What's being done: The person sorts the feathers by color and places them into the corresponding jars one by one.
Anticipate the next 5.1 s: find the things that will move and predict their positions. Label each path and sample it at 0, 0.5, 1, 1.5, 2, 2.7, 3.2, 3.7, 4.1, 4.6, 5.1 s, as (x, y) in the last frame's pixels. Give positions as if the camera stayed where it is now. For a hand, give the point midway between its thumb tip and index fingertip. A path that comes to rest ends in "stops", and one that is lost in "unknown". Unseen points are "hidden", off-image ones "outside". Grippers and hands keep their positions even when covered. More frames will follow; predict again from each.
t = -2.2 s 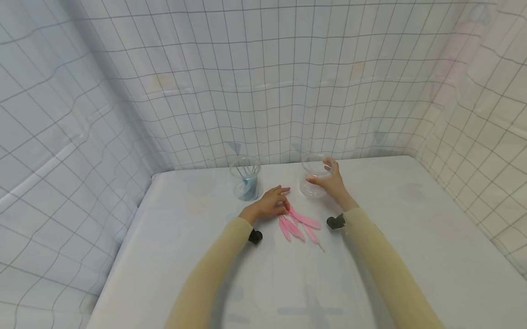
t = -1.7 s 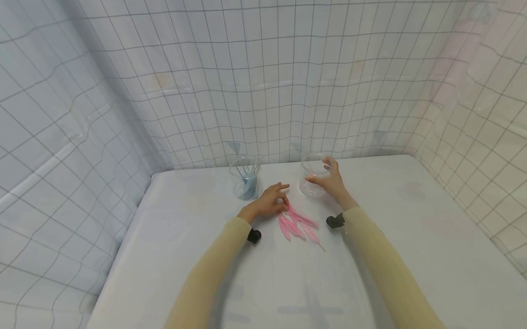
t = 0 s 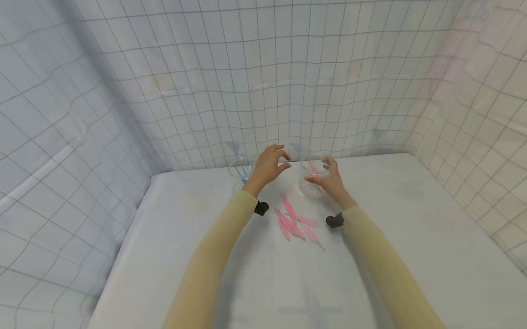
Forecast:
pink feather: (306, 221) (306, 221) (306, 221) (306, 221) (304, 219) (305, 213) (305, 190) (307, 163) (312, 169) (313, 174) hidden
left hand: (281, 164) (282, 188) (279, 207) (278, 213) (278, 213) (279, 208) (278, 189) (278, 156) (283, 152) (283, 170) (300, 219)

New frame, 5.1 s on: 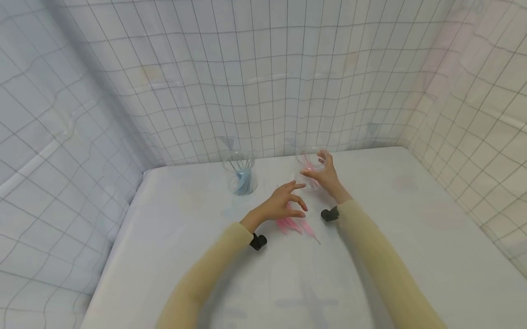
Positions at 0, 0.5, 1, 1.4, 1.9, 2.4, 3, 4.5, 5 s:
pink feather: (309, 229) (309, 229) (310, 233) (312, 235) hidden hidden (299, 144) (301, 159) (301, 159)
left hand: (296, 213) (307, 237) (306, 242) (305, 244) (306, 237) (298, 177) (282, 130) (273, 185) (270, 187)

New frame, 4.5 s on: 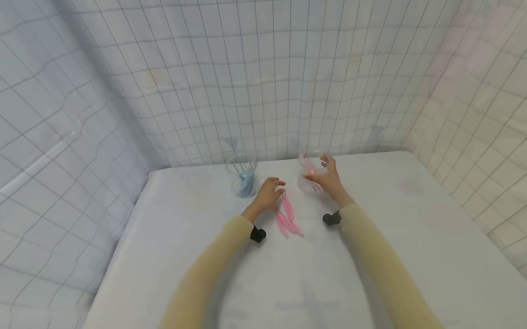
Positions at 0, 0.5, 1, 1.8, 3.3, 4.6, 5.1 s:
pink feather: (288, 207) (287, 204) (297, 197) (299, 190) hidden hidden hidden
pink feather: (287, 207) (286, 205) (297, 199) (300, 197) (300, 197) (299, 197) (300, 188)
left hand: (276, 187) (273, 190) (271, 194) (274, 189) (282, 166) (273, 198) (273, 187)

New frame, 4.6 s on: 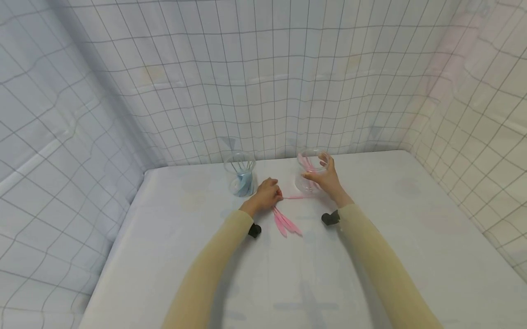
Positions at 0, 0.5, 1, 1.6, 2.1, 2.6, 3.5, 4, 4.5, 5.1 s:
pink feather: (298, 197) (300, 188) (299, 163) (305, 164) hidden hidden hidden hidden hidden hidden
pink feather: (291, 225) (291, 225) (291, 225) (291, 225) (291, 225) (291, 225) (289, 223) (291, 220) (292, 202) (302, 154)
left hand: (273, 198) (272, 187) (271, 161) (288, 155) (277, 185) (270, 204) (267, 210) (265, 214) (267, 198) (273, 146)

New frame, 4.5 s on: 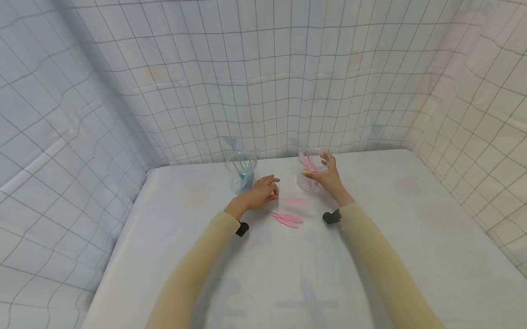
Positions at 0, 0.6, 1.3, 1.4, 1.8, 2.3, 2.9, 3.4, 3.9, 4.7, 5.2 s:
pink feather: (294, 201) (303, 153) hidden hidden hidden hidden hidden hidden hidden hidden hidden
pink feather: (290, 218) (290, 218) (290, 218) (290, 218) (290, 218) (290, 218) (288, 213) (289, 205) (298, 165) (308, 161) hidden
left hand: (269, 197) (274, 145) (289, 161) (286, 166) (268, 198) (265, 211) (262, 213) (264, 205) (270, 168) (290, 150) (273, 180)

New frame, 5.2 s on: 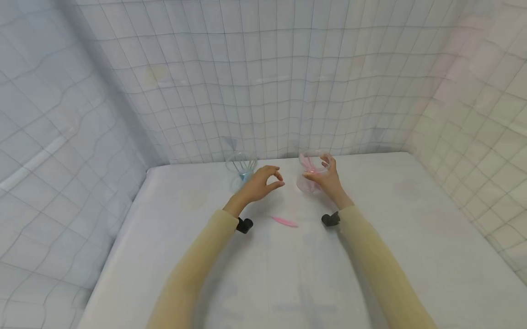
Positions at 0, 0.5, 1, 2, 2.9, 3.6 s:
pink feather: (284, 221) (284, 221) (284, 219) (285, 219) (296, 162) (311, 166)
left hand: (274, 182) (263, 211) (259, 218) (259, 216) (271, 160) (293, 155)

